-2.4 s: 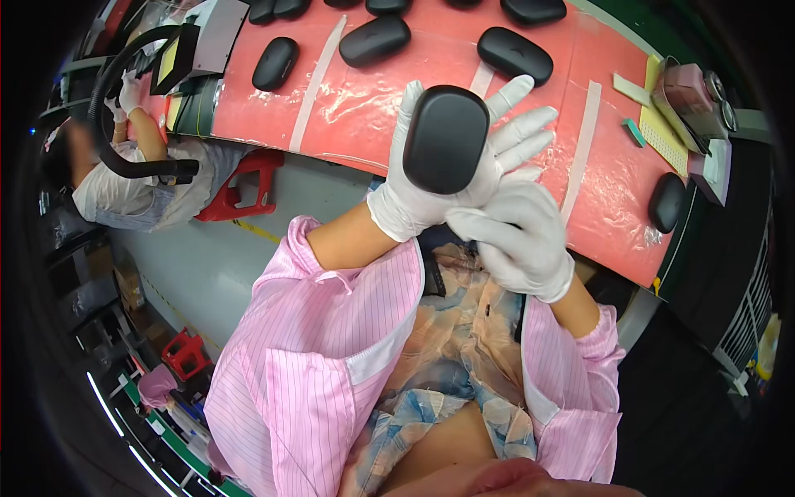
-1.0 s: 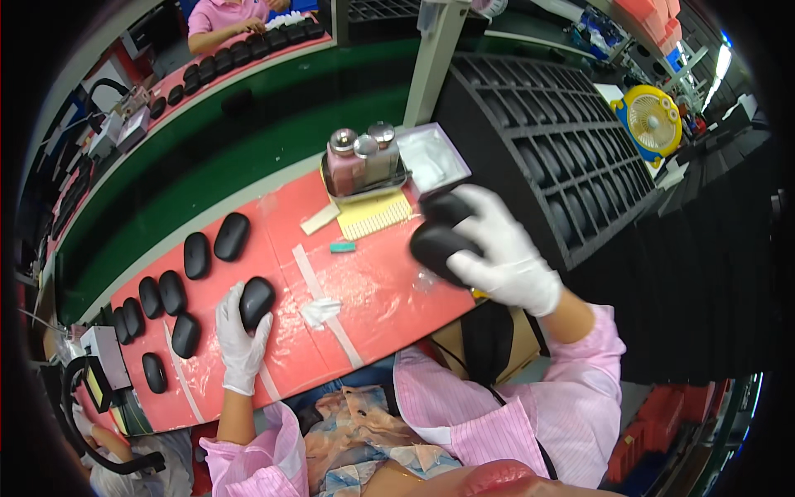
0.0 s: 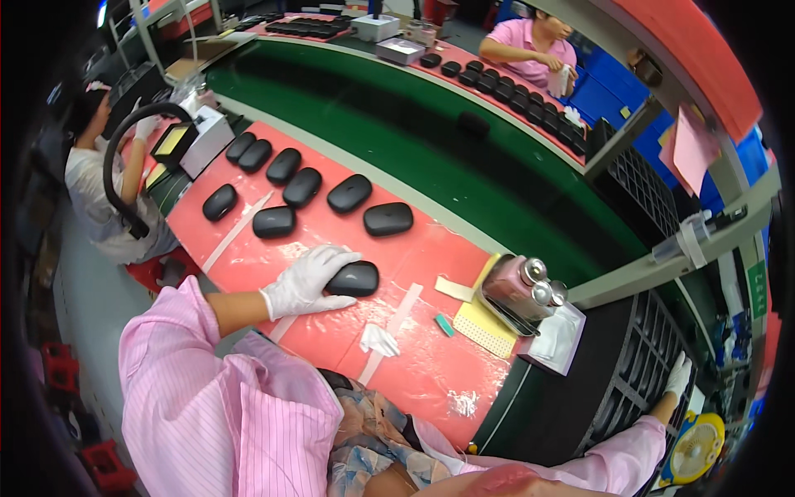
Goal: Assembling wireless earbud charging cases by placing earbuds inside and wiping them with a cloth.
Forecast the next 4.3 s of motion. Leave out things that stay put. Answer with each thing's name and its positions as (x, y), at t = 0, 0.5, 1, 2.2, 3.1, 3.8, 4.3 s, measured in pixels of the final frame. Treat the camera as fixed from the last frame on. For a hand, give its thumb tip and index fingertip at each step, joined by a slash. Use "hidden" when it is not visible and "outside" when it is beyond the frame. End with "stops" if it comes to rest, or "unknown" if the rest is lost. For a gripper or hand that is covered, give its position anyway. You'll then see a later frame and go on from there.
black oval earbud case: (352, 278) (355, 326) (286, 313) (306, 327) (296, 336) (190, 256) (168, 243)
small white wiping cloth: (379, 339) (379, 339) (379, 339) (379, 339) (379, 339) (362, 325) (366, 318)
left hand: (350, 303)/(358, 255) (362, 354)/(375, 314) (284, 316)/(326, 298) (303, 359)/(324, 317) (293, 303)/(337, 324) (172, 243)/(196, 247) (149, 237)/(160, 231)
right hand: (683, 355)/(689, 355) (417, 387)/(403, 346) (305, 349)/(313, 305) (323, 355)/(324, 349) (471, 411)/(474, 403) (380, 339)/(376, 322) (387, 331)/(382, 314)

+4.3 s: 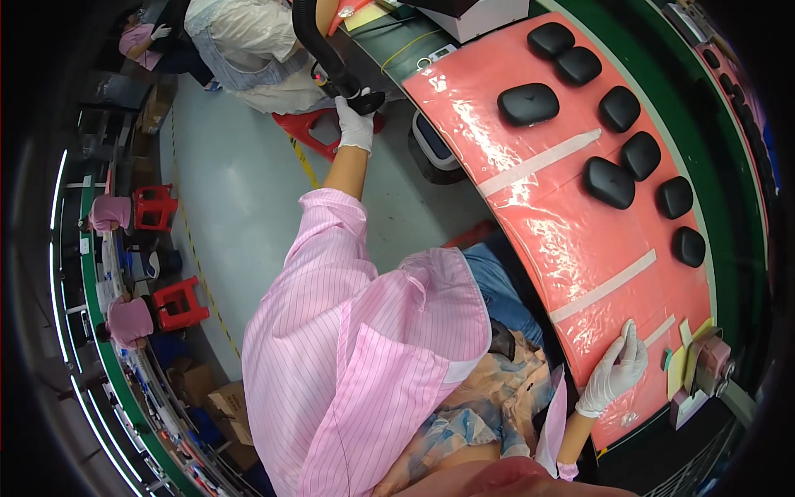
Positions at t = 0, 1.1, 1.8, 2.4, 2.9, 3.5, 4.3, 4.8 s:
black oval earbud case: (364, 103) (613, 316) (593, 328) (596, 326) (606, 314) (608, 329) (620, 340) (618, 331)
small white wiping cloth: (629, 328) (626, 335) (607, 329) (620, 334) (652, 337) (639, 332) (649, 348) (654, 343)
left hand: (335, 90)/(352, 85) (638, 284)/(651, 286) (637, 280)/(628, 310) (630, 266)/(625, 312) (616, 293)/(618, 303) (612, 327)/(624, 315) (603, 346)/(659, 315) (614, 348)/(639, 315)
right hand: (626, 339)/(633, 323) (620, 344)/(620, 325) (606, 338)/(606, 324) (626, 352)/(621, 332) (635, 341)/(645, 330) (628, 338)/(638, 319) (616, 354)/(629, 338) (642, 347)/(653, 334)

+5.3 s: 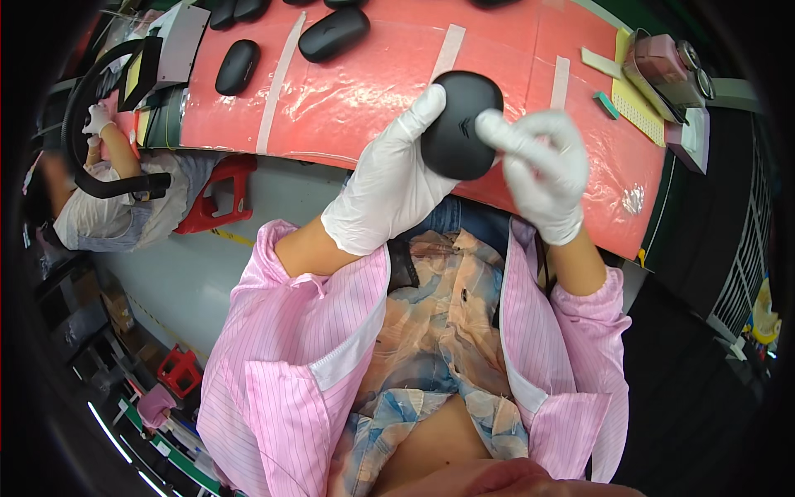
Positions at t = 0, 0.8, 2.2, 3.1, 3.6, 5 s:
black oval earbud case: (461, 124) (427, 118) (399, 94) (660, 177) stops
black oval earbud case: (491, 2) (491, 2) (491, 2) (540, 12) (523, 132) (364, 179)
small white wiping cloth: (489, 125) (421, 167) (510, 144) (525, 155) hidden (525, 149)
left hand: (419, 80)/(475, 89) (384, 65)/(494, 77) (349, 54)/(452, 48) (522, 40)/outside (513, 182)/(513, 91) (234, 154)/(428, 118)
right hand: (510, 147)/(484, 126) (470, 169)/(431, 150) (524, 165)/(517, 129) (650, 184)/(670, 167) (530, 187)/(538, 107) (553, 162)/(568, 142)

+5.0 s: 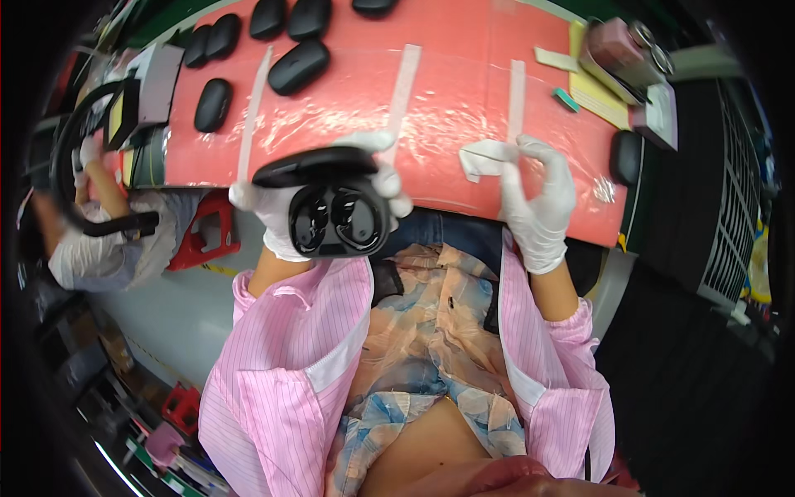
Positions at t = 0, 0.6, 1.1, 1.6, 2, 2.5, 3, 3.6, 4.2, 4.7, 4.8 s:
black oval earbud case: (333, 209) (169, 218) (210, 215) (245, 165) (322, 148) (346, 163) (360, 157) (392, 169) (396, 145) (395, 163) (397, 164)
small white wiping cloth: (486, 158) (452, 156) (547, 89) (649, 38) (371, 149) (412, 137) (437, 144) (430, 149) (417, 173) (462, 146) (472, 144)
left hand: (214, 197)/(385, 143) (175, 209)/(170, 214) (187, 216)/(207, 207) (171, 177)/(249, 99) (245, 113)/(374, 58) (283, 126)/(393, 85) (292, 101)/(412, 82) (361, 87)/(434, 112) (320, 89)/(409, 80) (316, 102)/(432, 97) (327, 103)/(439, 100)
right hand: (516, 165)/(528, 144) (471, 167)/(455, 147) (569, 106)/(559, 89) (657, 47)/(651, 36) (437, 145)/(391, 128) (445, 148)/(411, 134) (461, 157)/(437, 153) (460, 181)/(424, 171) (460, 179)/(431, 159) (477, 162)/(462, 147) (474, 170)/(458, 154)

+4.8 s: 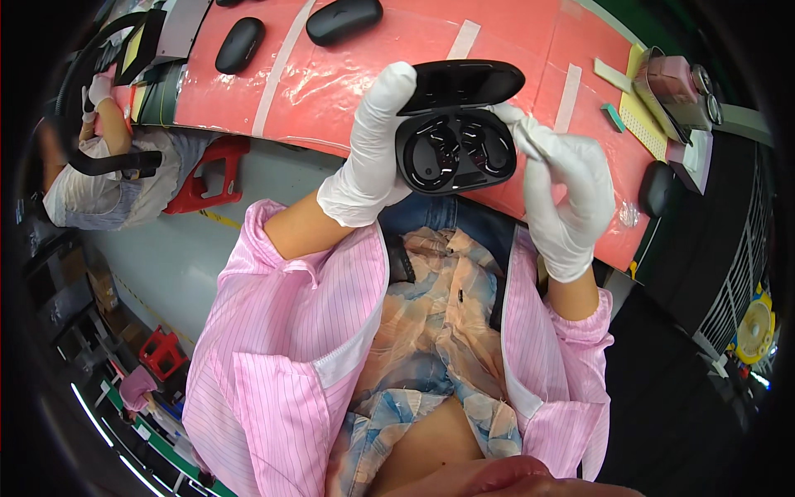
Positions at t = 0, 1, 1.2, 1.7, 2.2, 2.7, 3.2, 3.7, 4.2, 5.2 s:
black oval earbud case: (456, 137) (469, 164) (464, 148) (477, 153) (471, 155) (485, 128) (491, 132) (476, 150) (476, 121) (492, 133)
small white wiping cloth: (527, 135) (467, 134) (508, 149) (576, 108) (519, 121) (475, 133) (462, 161) (531, 94) (496, 152) (540, 143)
left hand: (383, 53)/(500, 81) (442, 70)/(501, 121) (423, 64)/(497, 112) (450, 82)/(498, 110) (455, 112)/(488, 131) (465, 146)/(487, 72) (474, 153)/(484, 62) (469, 110)/(498, 107) (454, 73)/(490, 87) (470, 73)/(516, 85)
right hand: (517, 162)/(510, 143) (511, 148)/(481, 131) (534, 165)/(509, 148) (571, 127)/(569, 99) (529, 144)/(520, 113) (497, 161)/(484, 124) (514, 169)/(487, 145) (530, 135)/(515, 104) (504, 172)/(489, 155) (528, 181)/(551, 130)

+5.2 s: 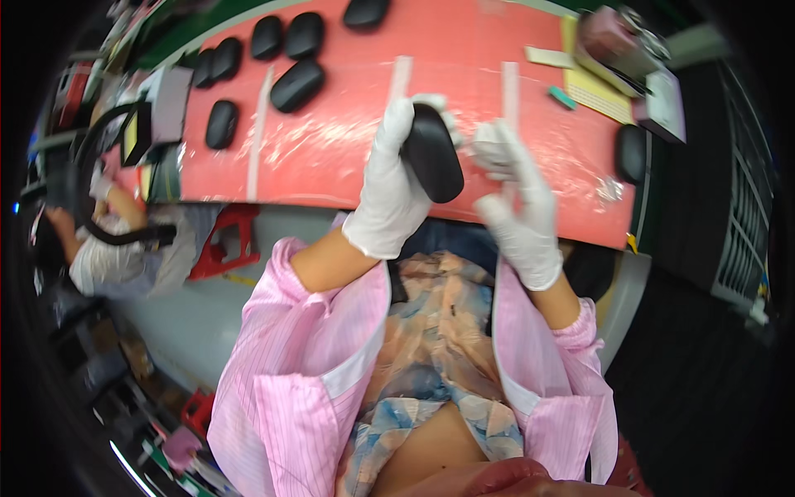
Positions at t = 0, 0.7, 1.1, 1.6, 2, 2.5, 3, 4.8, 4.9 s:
black oval earbud case: (630, 153) (619, 138) (614, 130) hidden hidden hidden hidden hidden hidden
black oval earbud case: (431, 152) (549, 143) (587, 144) hidden hidden hidden hidden hidden hidden
right hand: (483, 184)/(494, 130) (611, 151)/(618, 140) (597, 155)/(608, 138) unknown

